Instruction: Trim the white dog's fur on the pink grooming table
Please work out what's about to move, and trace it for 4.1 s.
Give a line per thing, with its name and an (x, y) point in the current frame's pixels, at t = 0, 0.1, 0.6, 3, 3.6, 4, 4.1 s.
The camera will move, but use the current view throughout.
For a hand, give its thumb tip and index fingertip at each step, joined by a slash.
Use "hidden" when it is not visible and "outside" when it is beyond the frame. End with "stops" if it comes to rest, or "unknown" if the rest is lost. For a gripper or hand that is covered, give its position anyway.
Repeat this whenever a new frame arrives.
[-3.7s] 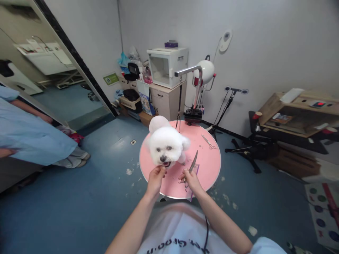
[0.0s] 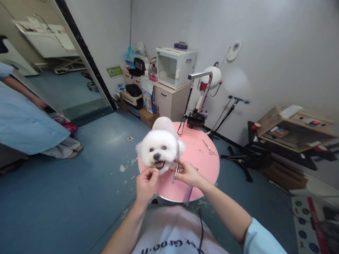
curved silver grooming scissors: (177, 164) (177, 164) (164, 170) (161, 169) (158, 171) (160, 173) (159, 174)
fluffy white dog: (161, 146) (161, 146) (163, 144) (173, 148) (172, 145) stops
left hand: (158, 170)/(157, 176) (157, 170)/(157, 177) (156, 167)/(156, 171) (163, 168)/(158, 171) (161, 162)/(157, 167) (162, 164)/(159, 170) (162, 164)/(159, 170)
right hand: (174, 175)/(171, 167) (174, 176)/(171, 168) (157, 179)/(159, 173) (145, 172)/(151, 168) (147, 180)/(152, 174) (148, 182)/(154, 176) (149, 184)/(154, 176)

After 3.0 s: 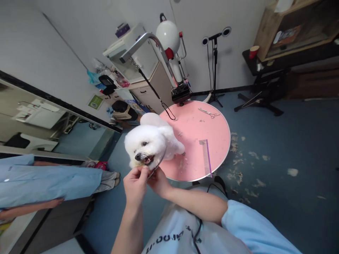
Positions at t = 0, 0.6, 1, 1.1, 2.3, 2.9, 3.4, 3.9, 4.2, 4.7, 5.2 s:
fluffy white dog: (151, 141) (148, 140) (146, 140) (145, 140) (143, 140) (142, 140) (141, 140) (140, 141) stops
left hand: (147, 167)/(148, 171) (141, 164)/(143, 169) (142, 165)/(145, 171) (142, 165)/(144, 171) (140, 165)/(143, 170) (139, 166)/(142, 170) (139, 166)/(142, 171) (138, 168)/(141, 172) stops
right hand: (141, 177)/(147, 169) (147, 182)/(152, 173) (147, 184)/(153, 174) (147, 186)/(153, 174) (147, 184)/(153, 174) (151, 184)/(155, 173) (158, 183)/(160, 170) (160, 181)/(161, 168) (160, 180)/(160, 167) stops

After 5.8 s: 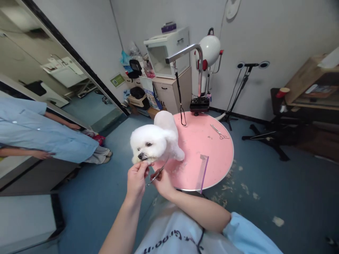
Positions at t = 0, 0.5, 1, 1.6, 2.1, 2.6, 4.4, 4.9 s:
curved silver grooming scissors: (158, 172) (152, 170) (150, 166) (148, 162) (161, 165) (174, 168) hidden hidden
fluffy white dog: (155, 140) (157, 141) (158, 142) (161, 145) (159, 145) (158, 143) hidden hidden
left hand: (149, 160)/(151, 163) (148, 159)/(151, 161) (149, 156)/(151, 161) (154, 153)/(155, 155) (153, 155)/(153, 159) (144, 155)/(145, 161) unknown
right hand: (149, 179)/(155, 174) (149, 177)/(152, 171) (145, 171)/(148, 167) (139, 164)/(143, 162) unknown

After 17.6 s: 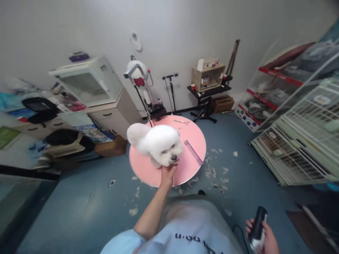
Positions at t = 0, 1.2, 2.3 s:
black electric hair clipper: (258, 229) (172, 140) (156, 152)
fluffy white dog: (158, 143) (144, 140) (133, 139)
left hand: (177, 163)/(174, 159) (151, 131)/(156, 135) (150, 124)/(154, 128)
right hand: (260, 222)/(257, 220) (167, 150)/(165, 141) (152, 157)/(151, 148)

